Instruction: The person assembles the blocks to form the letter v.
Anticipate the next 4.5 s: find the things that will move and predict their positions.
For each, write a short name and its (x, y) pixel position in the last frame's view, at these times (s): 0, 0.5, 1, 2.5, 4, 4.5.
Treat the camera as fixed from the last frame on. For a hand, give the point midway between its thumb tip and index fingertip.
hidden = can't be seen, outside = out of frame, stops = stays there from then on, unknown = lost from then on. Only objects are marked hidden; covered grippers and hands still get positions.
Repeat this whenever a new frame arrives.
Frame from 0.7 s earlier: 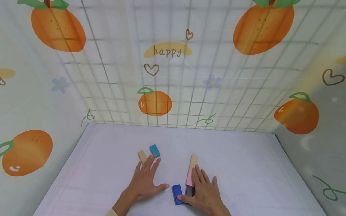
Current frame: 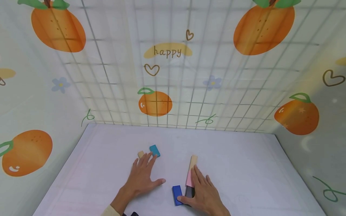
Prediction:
left hand: (172, 164) (171, 163) (169, 160) (165, 152) stops

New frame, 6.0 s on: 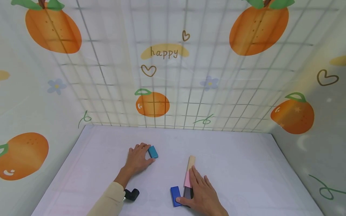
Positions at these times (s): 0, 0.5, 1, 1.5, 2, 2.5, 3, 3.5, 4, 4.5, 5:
teal block: (153, 152) (153, 151) (152, 149) (151, 149) (152, 149) (152, 150) (154, 151) (156, 155) (158, 157) (159, 159) (161, 161)
left hand: (164, 150) (164, 149) (163, 147) (162, 147) (163, 147) (164, 148) (165, 150) (167, 153) (169, 155) (171, 157) (172, 159)

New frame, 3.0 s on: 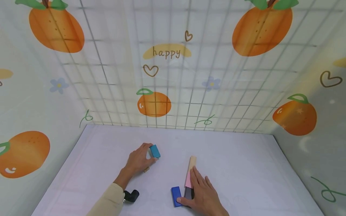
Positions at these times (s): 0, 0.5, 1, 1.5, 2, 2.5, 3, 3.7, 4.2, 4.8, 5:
teal block: (155, 151) (157, 155) (159, 157) (160, 159) (162, 161) (165, 163) (166, 165) (168, 168) (169, 170) (170, 173) (171, 175)
left hand: (166, 150) (168, 153) (170, 155) (172, 157) (173, 159) (175, 161) (177, 163) (178, 166) (180, 168) (181, 170) (182, 171)

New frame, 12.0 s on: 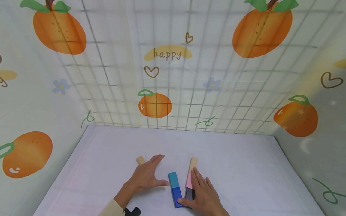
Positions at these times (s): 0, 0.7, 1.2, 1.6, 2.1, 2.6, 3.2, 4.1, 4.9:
left hand: (178, 166) (174, 162) (169, 160) (166, 158) (162, 157) (159, 156) (156, 156) (155, 159) (156, 160)

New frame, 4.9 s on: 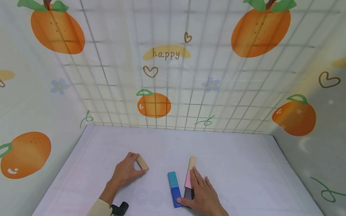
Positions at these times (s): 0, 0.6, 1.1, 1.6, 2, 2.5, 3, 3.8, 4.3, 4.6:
plain wooden block: (142, 163) (143, 162) (145, 162) (148, 160) (150, 160) (154, 160) (158, 161) (163, 161) (166, 162) (168, 162)
left hand: (155, 160) (155, 159) (157, 158) (161, 158) (163, 157) (166, 157) (170, 158) (175, 158) (178, 159) (179, 158)

